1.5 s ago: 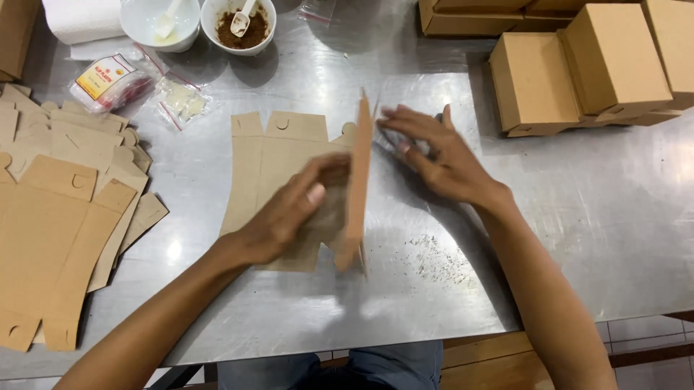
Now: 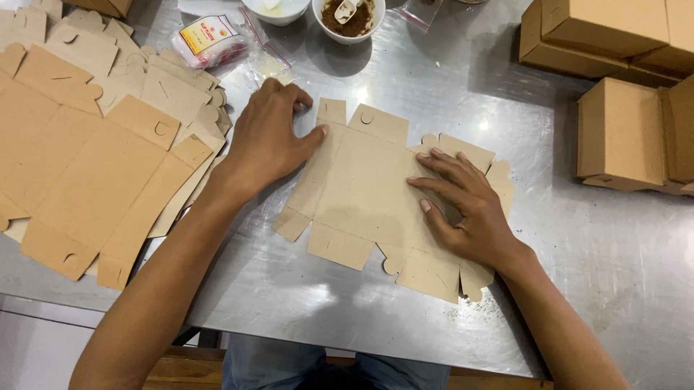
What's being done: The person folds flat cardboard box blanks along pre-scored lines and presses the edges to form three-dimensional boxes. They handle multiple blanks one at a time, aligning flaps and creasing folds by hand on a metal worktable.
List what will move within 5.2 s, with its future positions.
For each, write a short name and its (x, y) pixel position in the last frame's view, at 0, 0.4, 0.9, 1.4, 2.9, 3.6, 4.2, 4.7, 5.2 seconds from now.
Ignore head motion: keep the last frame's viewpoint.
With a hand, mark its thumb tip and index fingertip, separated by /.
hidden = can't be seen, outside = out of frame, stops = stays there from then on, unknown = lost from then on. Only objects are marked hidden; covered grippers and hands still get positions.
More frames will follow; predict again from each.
brown cardboard box blank: (393, 202) (390, 200) (396, 197) (445, 216) (438, 220) stops
left hand: (319, 131)/(306, 106) (322, 136)/(316, 104) (349, 95)/(364, 113) (406, 165)/(417, 183) (388, 222)/(406, 136) (390, 255)/(410, 147) (389, 205)/(404, 131) (389, 176)/(401, 121) (389, 204)/(407, 123)
right hand: (425, 200)/(408, 183) (424, 198)/(408, 182) (425, 199)/(405, 183) (460, 184)/(446, 161) (396, 243)/(417, 152) stops

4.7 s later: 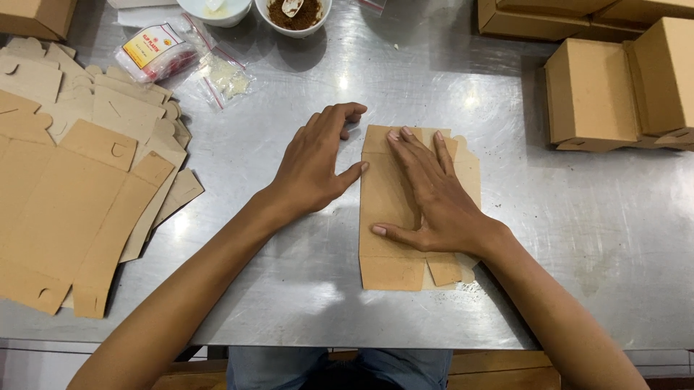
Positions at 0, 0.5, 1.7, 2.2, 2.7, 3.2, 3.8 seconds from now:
left hand: (359, 168)/(362, 111) (362, 197)/(368, 112) (375, 259)/(380, 134) (370, 219)/(369, 116) (360, 164)/(363, 108) (362, 184)/(369, 114) (371, 239)/(376, 132)
right hand: (374, 233)/(384, 140) (374, 234)/(385, 139) (375, 233)/(384, 139) (374, 233)/(384, 139) (374, 232)/(383, 140) (375, 231)/(383, 141) (393, 192)/(383, 140)

